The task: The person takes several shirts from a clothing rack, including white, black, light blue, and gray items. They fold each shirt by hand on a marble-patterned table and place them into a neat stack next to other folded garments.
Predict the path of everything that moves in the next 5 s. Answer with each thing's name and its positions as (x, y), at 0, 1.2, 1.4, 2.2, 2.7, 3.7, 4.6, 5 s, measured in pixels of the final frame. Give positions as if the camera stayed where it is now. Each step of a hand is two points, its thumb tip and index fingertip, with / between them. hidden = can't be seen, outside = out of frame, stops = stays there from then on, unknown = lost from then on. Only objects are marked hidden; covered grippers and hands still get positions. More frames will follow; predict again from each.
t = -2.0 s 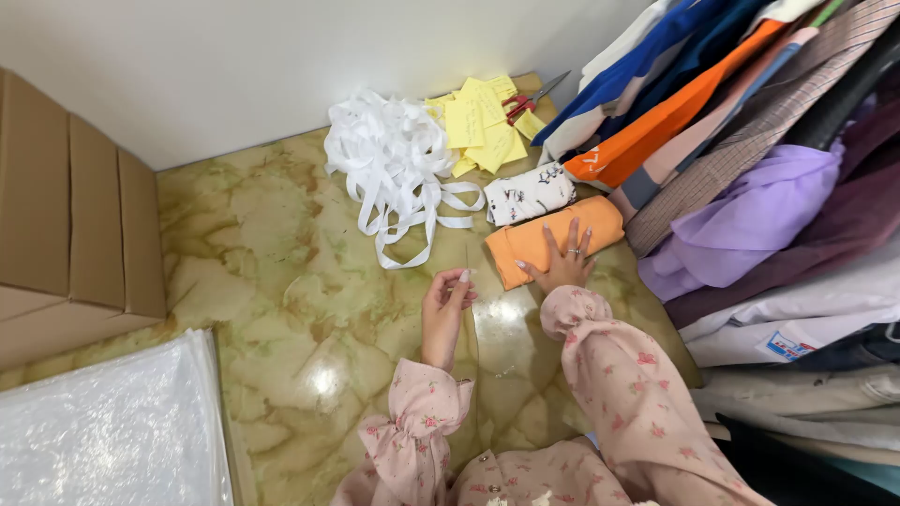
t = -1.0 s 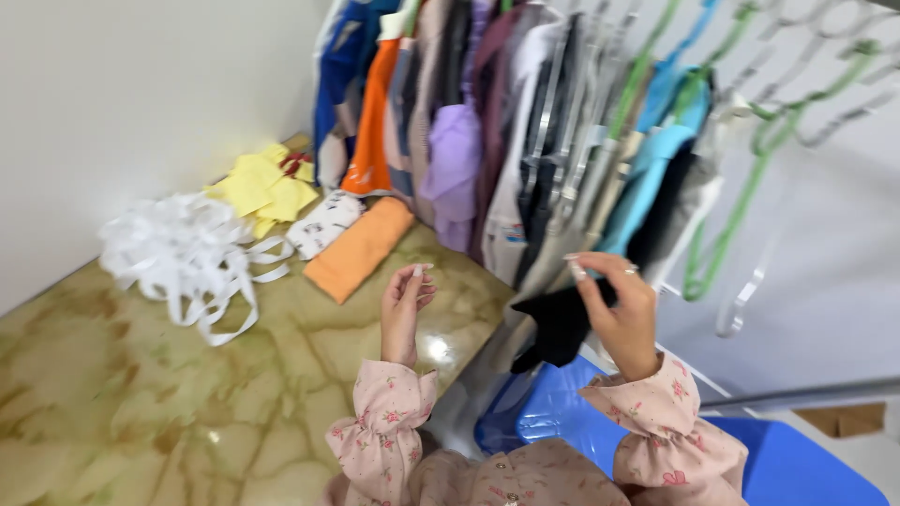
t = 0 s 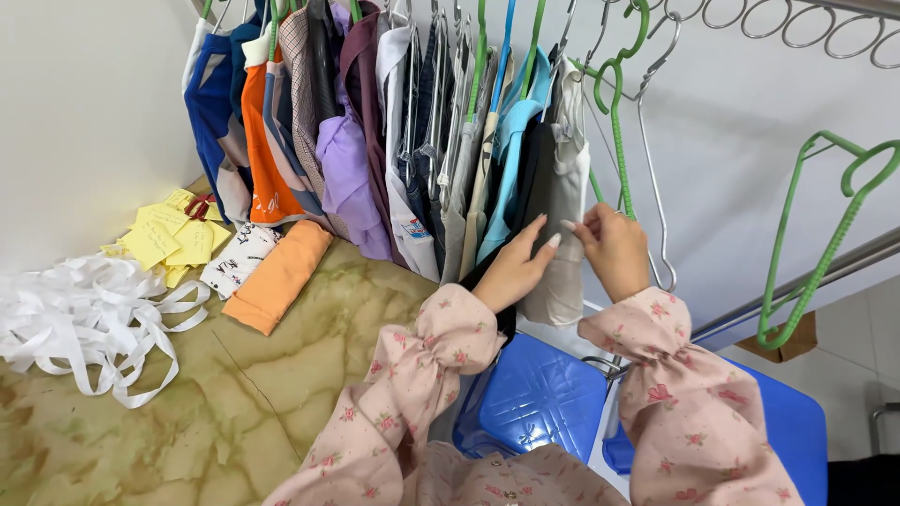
white shirt: (565, 204) (541, 315) (534, 327) (503, 365) (462, 437) outside outside outside
left hand: (556, 239)/(545, 217) (551, 287)/(545, 277) (540, 290)/(522, 289) (502, 296)/(501, 281) (452, 445)/(443, 403) outside (334, 486)/(347, 469) outside/(284, 473)
right hand: (574, 227)/(585, 227) (543, 313)/(554, 304) (554, 328)/(543, 314) (537, 318)/(531, 318) (469, 394)/(457, 397) outside outside/(353, 494) (407, 492)/(385, 470)

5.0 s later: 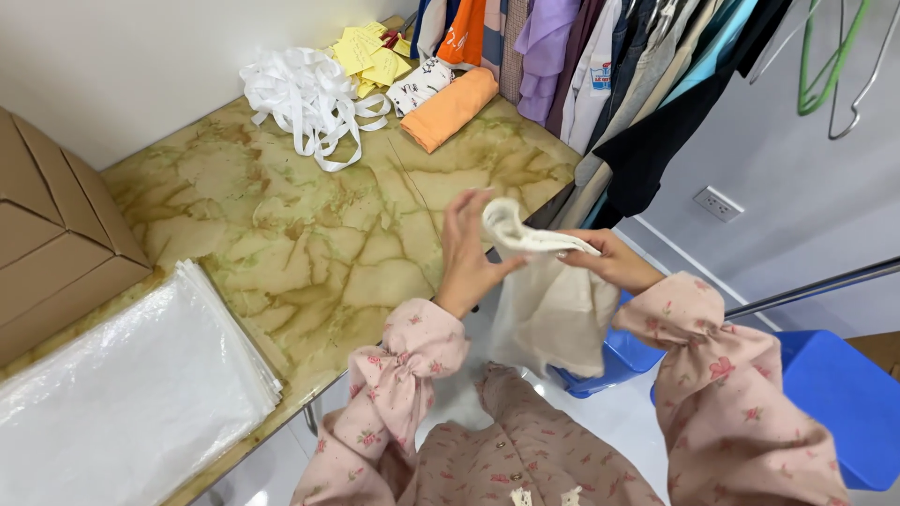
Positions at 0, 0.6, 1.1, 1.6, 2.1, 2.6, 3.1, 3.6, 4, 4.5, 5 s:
white shirt: (548, 288) (521, 285) (476, 273) (471, 269) (475, 260) (478, 238) (496, 239) (498, 263) (478, 266) (486, 252) (516, 261)
left hand: (533, 260)/(493, 187) (560, 235)/(548, 233) (499, 211)/(488, 208) (410, 224)/(400, 221) (463, 224)/(458, 222) (433, 241)/(421, 223) (462, 258)/(501, 291) (447, 229)/(438, 209) (440, 250)/(431, 223) (416, 250)/(404, 234) (447, 270)/(445, 234)
right hand: (556, 255)/(541, 237) (578, 258)/(586, 245) (513, 290)/(525, 272) (551, 234)/(558, 233) (547, 211)/(526, 219) (543, 200)/(528, 193) (556, 203)/(554, 178) (604, 238)/(569, 225) (547, 246)/(562, 248) (551, 223)/(560, 193) (583, 225)/(587, 201)

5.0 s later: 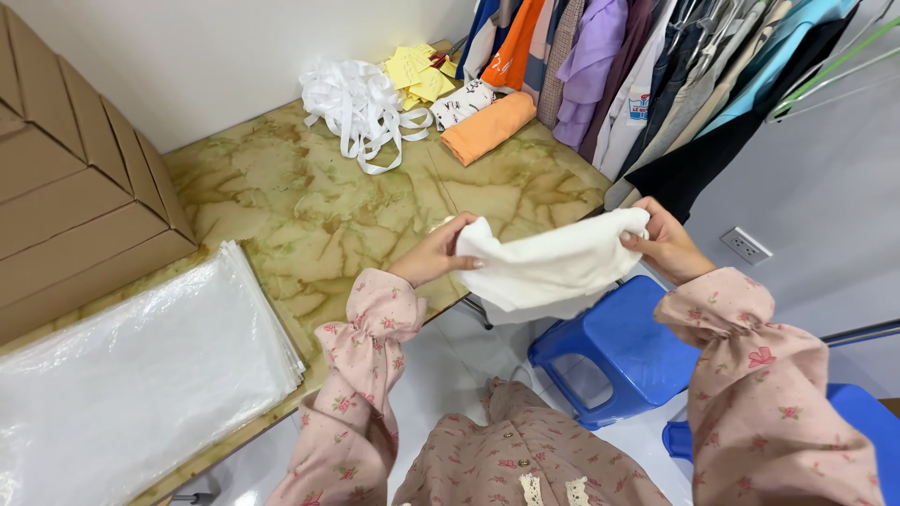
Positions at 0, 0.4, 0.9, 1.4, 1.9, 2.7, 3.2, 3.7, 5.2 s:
white shirt: (548, 264) (538, 273) (545, 242) (547, 235) (521, 248) (528, 244) (477, 254) (430, 240) (429, 250)
left hand: (481, 266)/(483, 231) (457, 229)/(470, 214) (438, 224)/(427, 211) (490, 230)/(482, 212) (486, 246)/(483, 224) (481, 257)/(472, 231) (429, 261)/(414, 236) (375, 232)/(344, 195) (386, 247)/(379, 238)
right hand: (617, 236)/(622, 215) (618, 230)/(611, 213) (655, 213)/(617, 231) (638, 200)/(624, 207) (616, 266)/(569, 247) (582, 233)/(581, 202) (540, 220)/(543, 199) (465, 196)/(446, 164) (439, 211)/(421, 189)

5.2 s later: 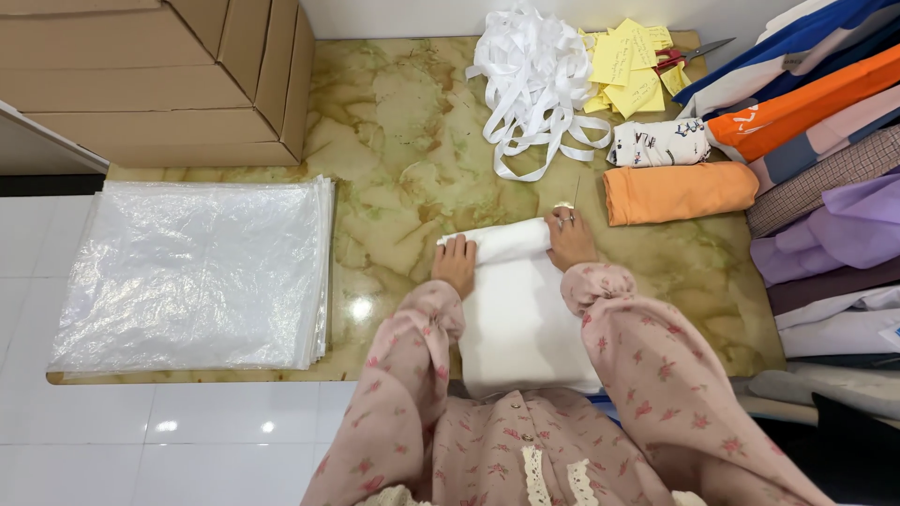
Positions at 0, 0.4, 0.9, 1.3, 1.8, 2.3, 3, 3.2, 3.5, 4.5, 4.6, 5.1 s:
white shirt: (513, 288) (523, 293) (529, 292) (531, 301) (519, 305) (520, 302) stops
left hand: (472, 259)/(470, 249) (468, 270)/(466, 235) (465, 263)/(466, 248) (465, 243)/(471, 244) (474, 246)/(474, 243) (482, 272)/(479, 228) (482, 282)/(477, 244) (484, 276)/(472, 239) (478, 275)/(478, 239) (500, 294)/(499, 272) (510, 322)/(501, 274) (500, 285)/(505, 272)
right hand: (552, 247)/(546, 217) (559, 248)/(572, 210) (554, 273)/(577, 222) (567, 267)/(545, 223) (556, 271)/(551, 231) (559, 266)/(554, 239) (544, 281)/(547, 237) (546, 280)/(546, 239) (543, 286)/(542, 240) (542, 308)/(530, 264) (541, 306)/(531, 267) (541, 315)/(535, 270)

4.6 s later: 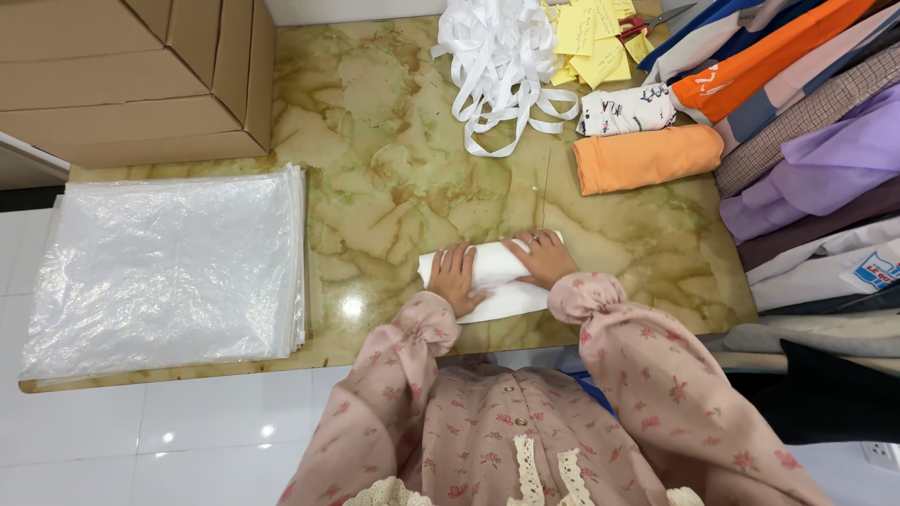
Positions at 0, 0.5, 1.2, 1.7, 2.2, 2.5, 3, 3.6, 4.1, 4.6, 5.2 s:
white shirt: (494, 273) (494, 271) (495, 259) (495, 257) (497, 264) (500, 265) (506, 259) (647, 214) (642, 194) (672, 196) (672, 196)
left hand: (488, 296)/(475, 251) (476, 261)/(479, 247) (480, 284)/(479, 240) (492, 283)/(489, 234) (500, 311)/(495, 260) (457, 272)/(435, 241) (466, 260)/(436, 248) (580, 228)/(564, 211) (541, 210)/(541, 208) (592, 197)/(596, 197) (868, 355)/(873, 353)
right hand: (517, 279)/(504, 242) (517, 287)/(509, 245) (497, 290)/(499, 237) (490, 284)/(497, 243) (476, 286)/(490, 245) (491, 301)/(486, 269) (568, 253)/(563, 242) (613, 238)/(643, 220) (645, 191)/(680, 189) (667, 213)/(691, 219) outside

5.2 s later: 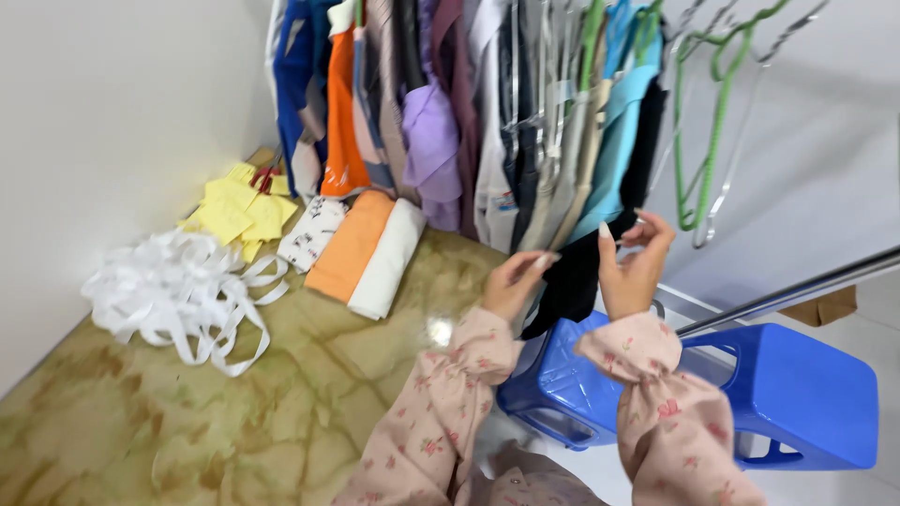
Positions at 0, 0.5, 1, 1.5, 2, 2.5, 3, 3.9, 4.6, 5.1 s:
black shirt: (598, 253) (617, 193) (605, 244) (593, 301) (589, 270) (579, 326) (508, 427) (436, 474) (471, 442) (462, 458)
left hand: (545, 258)/(548, 251) (655, 194)/(665, 195) (713, 177)/(681, 172) (673, 219)/(662, 225) (631, 187)/(623, 174) (568, 270)/(557, 262) (488, 474)/(470, 456) outside outside outside
right hand: (602, 227)/(642, 214) (672, 202)/(684, 202) (705, 275)/(702, 273) (660, 273)/(660, 257) (643, 234)/(640, 220) (629, 324)/(634, 312) (526, 465)/(520, 461) outside outside outside

